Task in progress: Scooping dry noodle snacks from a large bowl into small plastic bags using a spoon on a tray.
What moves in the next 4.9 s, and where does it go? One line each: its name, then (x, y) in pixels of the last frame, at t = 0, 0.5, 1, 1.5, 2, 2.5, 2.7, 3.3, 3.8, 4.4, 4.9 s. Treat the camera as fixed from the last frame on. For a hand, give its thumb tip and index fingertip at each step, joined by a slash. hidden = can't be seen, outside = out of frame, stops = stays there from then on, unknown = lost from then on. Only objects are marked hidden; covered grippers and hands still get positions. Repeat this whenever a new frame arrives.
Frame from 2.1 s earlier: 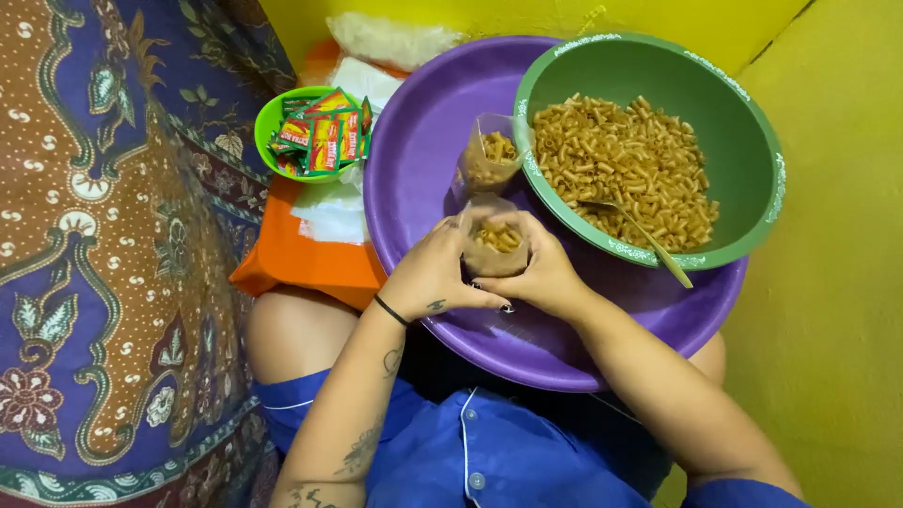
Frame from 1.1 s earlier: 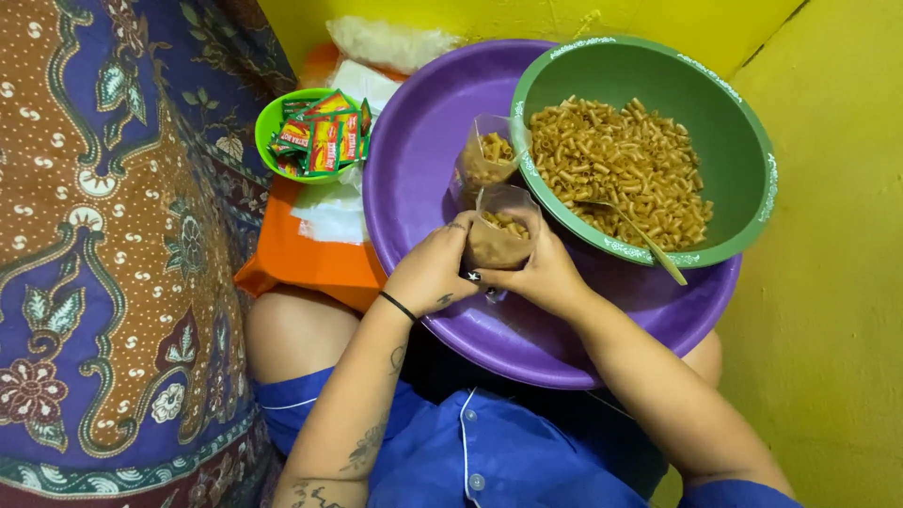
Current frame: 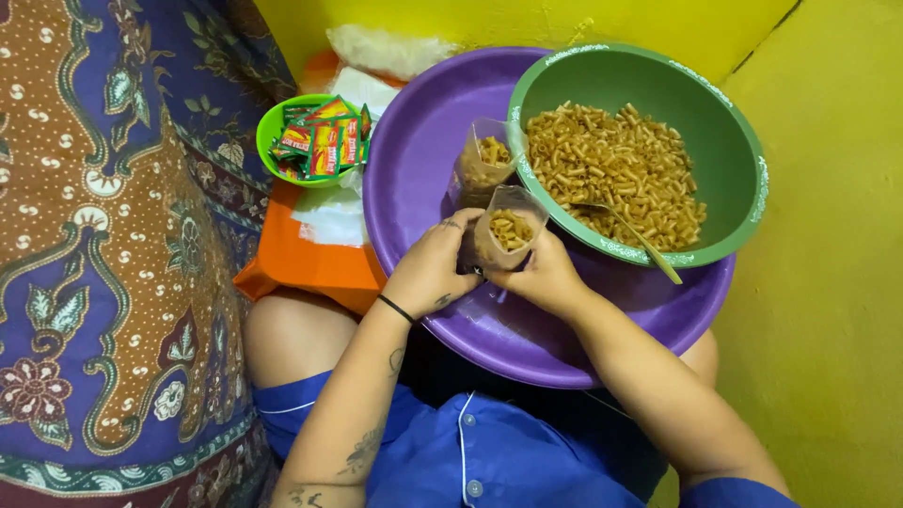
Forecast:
metal spoon: (629, 230) (629, 230) (629, 230) (629, 230) (629, 230) (629, 225) (631, 190) (622, 177) (648, 161) (607, 174) (528, 235)
left hand: (477, 281)/(477, 214) (495, 287)/(489, 211) (493, 278)/(488, 209) (494, 280)/(489, 224) (493, 284)/(491, 215) (492, 281)/(491, 216) (494, 284)/(491, 213) (498, 284)/(492, 215) (497, 286)/(491, 208) (498, 283)/(494, 211) (500, 279)/(500, 210)
right hand: (480, 276)/(499, 224) (478, 278)/(494, 220) (478, 275)/(504, 206) (499, 290)/(518, 232) (644, 285)/(644, 205) (669, 258)/(648, 222) (660, 200)/(657, 180) (653, 162)/(649, 161) (698, 143)/(698, 143) (652, 149)/(659, 145) (541, 228)/(533, 221)

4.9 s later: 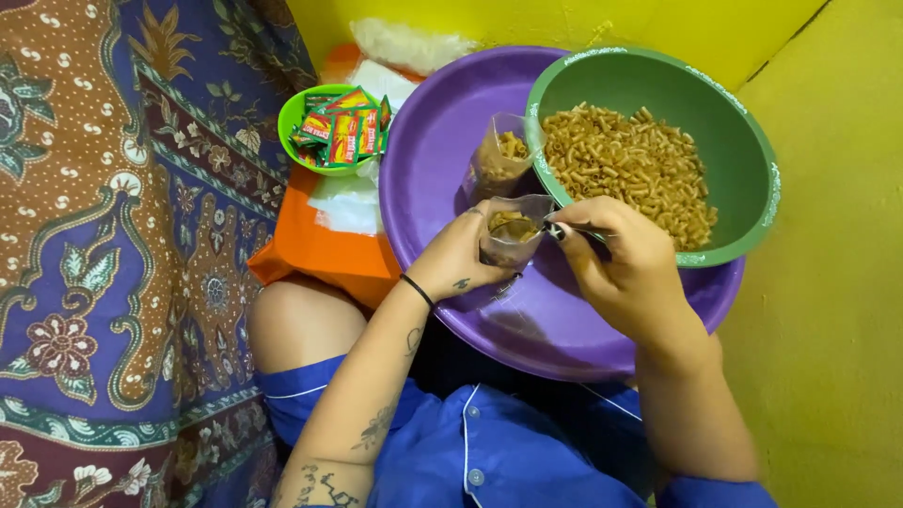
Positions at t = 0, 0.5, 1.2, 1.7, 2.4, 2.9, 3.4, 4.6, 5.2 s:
metal spoon: (557, 226) (564, 224) (689, 152) (636, 178) (636, 192) (666, 174) (606, 207) (560, 241) (564, 240)
left hand: (515, 276)/(517, 209) (510, 284)/(502, 270) (504, 268)/(504, 210) (518, 285)/(501, 193) (517, 290)/(505, 195) (515, 286)/(509, 203) (515, 272)/(510, 208) (522, 271)/(518, 211) (517, 283)/(515, 216)
right hand: (562, 225)/(554, 218) (581, 232)/(570, 228) (737, 159)/(736, 147) (662, 172)/(648, 169) (673, 181)/(659, 182) (716, 162)/(709, 161) (646, 221)/(631, 206) (569, 240)/(562, 248) (578, 245)/(574, 249)

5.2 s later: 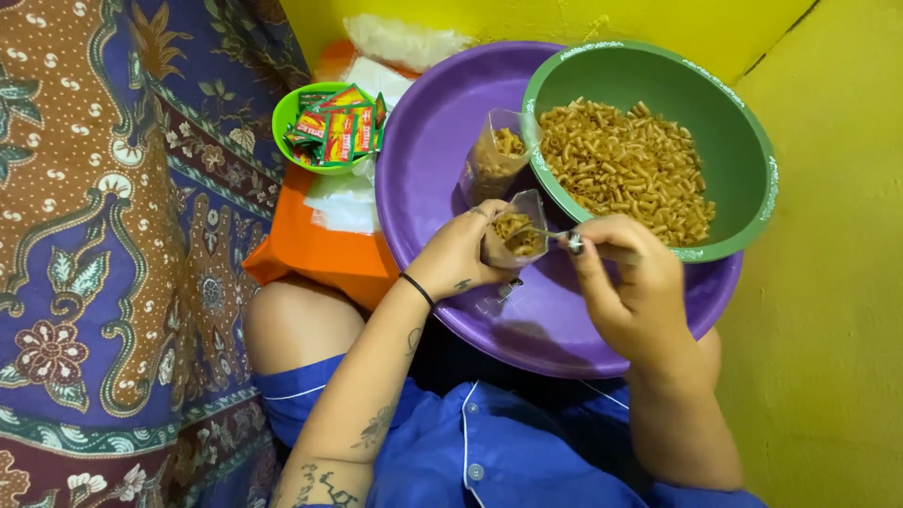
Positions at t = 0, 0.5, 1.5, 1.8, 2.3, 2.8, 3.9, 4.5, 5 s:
metal spoon: (562, 237) (571, 240) (563, 230) (558, 237) (651, 191) (623, 191) (662, 189) (559, 228) (560, 239)
left hand: (514, 281)/(511, 213) (516, 280)/(500, 228) (510, 264)/(510, 208) (511, 259)/(503, 208) (497, 272)/(507, 212) (517, 280)/(500, 208) (511, 278)/(502, 205) (518, 269)/(509, 216) (514, 281)/(506, 219)
right hand: (575, 242)/(572, 246) (585, 237)/(573, 249) (580, 233)/(570, 242) (570, 240)/(564, 244) (702, 203)/(686, 194) (652, 178)/(635, 187) (720, 167)/(707, 178) (574, 233)/(575, 236) (573, 244)/(567, 253)

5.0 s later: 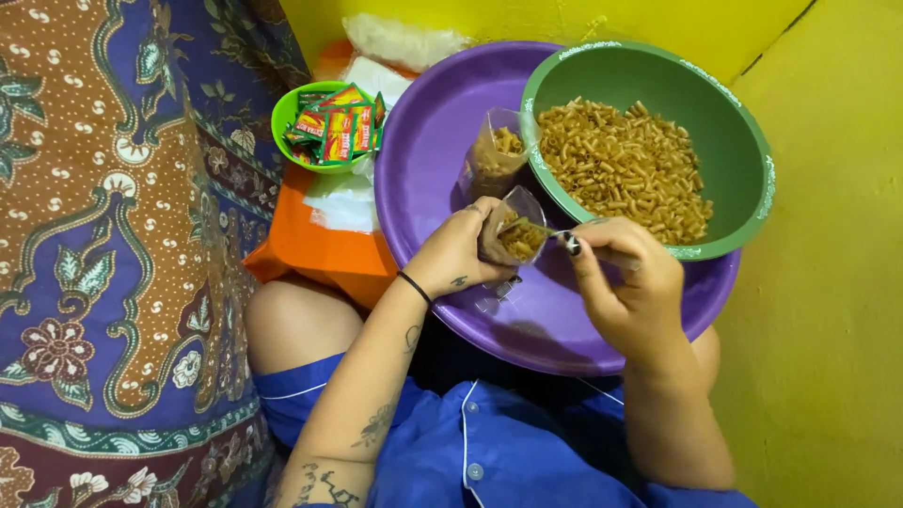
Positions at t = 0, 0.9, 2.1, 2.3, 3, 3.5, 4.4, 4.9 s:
metal spoon: (562, 236) (575, 233) (561, 229) (582, 229) (585, 230) (573, 238) (583, 234) (572, 225)
left hand: (516, 278)/(508, 216) (509, 273)/(508, 216) (517, 271)/(503, 187) (521, 265)/(498, 189) (534, 272)/(515, 209) (534, 271)/(516, 211) (531, 273)/(520, 221) (535, 278)/(525, 216)
right hand: (575, 240)/(569, 249) (595, 238)/(590, 245) (576, 232)/(573, 237) (596, 232)/(590, 240) (601, 236)/(596, 241) (586, 239)/(583, 245) (592, 236)/(586, 246) (586, 227)/(583, 235)

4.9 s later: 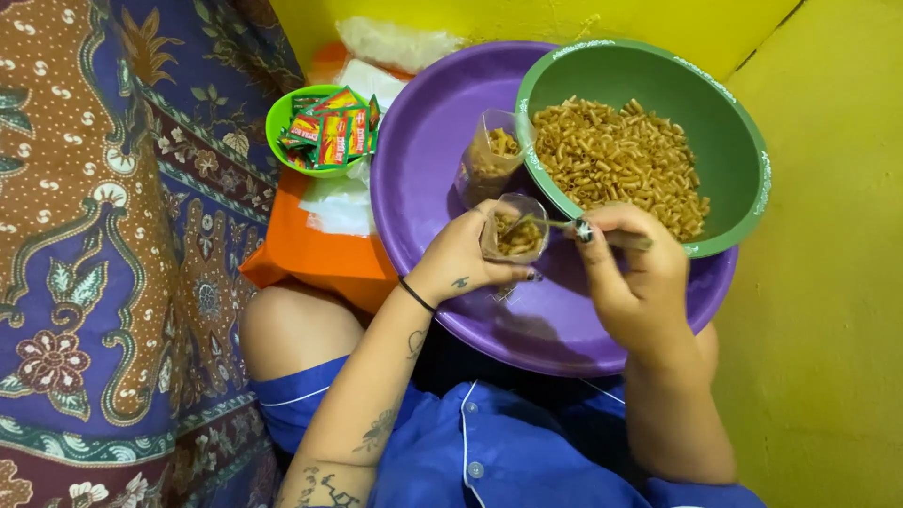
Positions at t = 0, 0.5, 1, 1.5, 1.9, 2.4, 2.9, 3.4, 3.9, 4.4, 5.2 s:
left hand: (530, 279)/(519, 217) (525, 271)/(505, 224) (517, 280)/(508, 228) (517, 293)/(522, 215) (518, 289)/(522, 226) (522, 277)/(518, 222) (523, 274)/(510, 231) (524, 282)/(512, 223) (519, 286)/(516, 231) (513, 289)/(513, 221) (512, 289)/(514, 224)

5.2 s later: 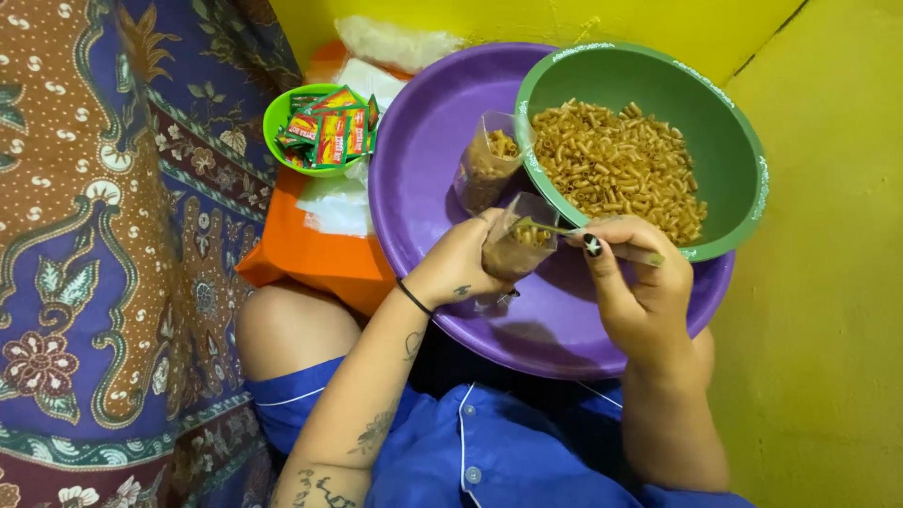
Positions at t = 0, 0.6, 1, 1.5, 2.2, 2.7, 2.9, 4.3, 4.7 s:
small clear plastic bag of noodle snacks: (518, 241) (510, 225) stops
metal spoon: (574, 236) (582, 225) (581, 220) (560, 226) (560, 231) (579, 230) (567, 234) (558, 227) (554, 233)
left hand: (514, 289)/(516, 224) (524, 255)/(504, 210) (517, 267)/(513, 206) (521, 282)/(511, 209) (519, 277)/(511, 211) (519, 279)/(511, 209) (514, 287)/(513, 215) (519, 273)/(518, 213) (519, 276)/(520, 215)
right hand: (584, 239)/(581, 245) (598, 231)/(591, 235) (599, 226)/(590, 228) (566, 234)/(566, 237) (572, 236)/(568, 241) (589, 234)/(582, 241) (576, 236)/(574, 244) (575, 233)/(571, 237) (567, 239)/(563, 245)

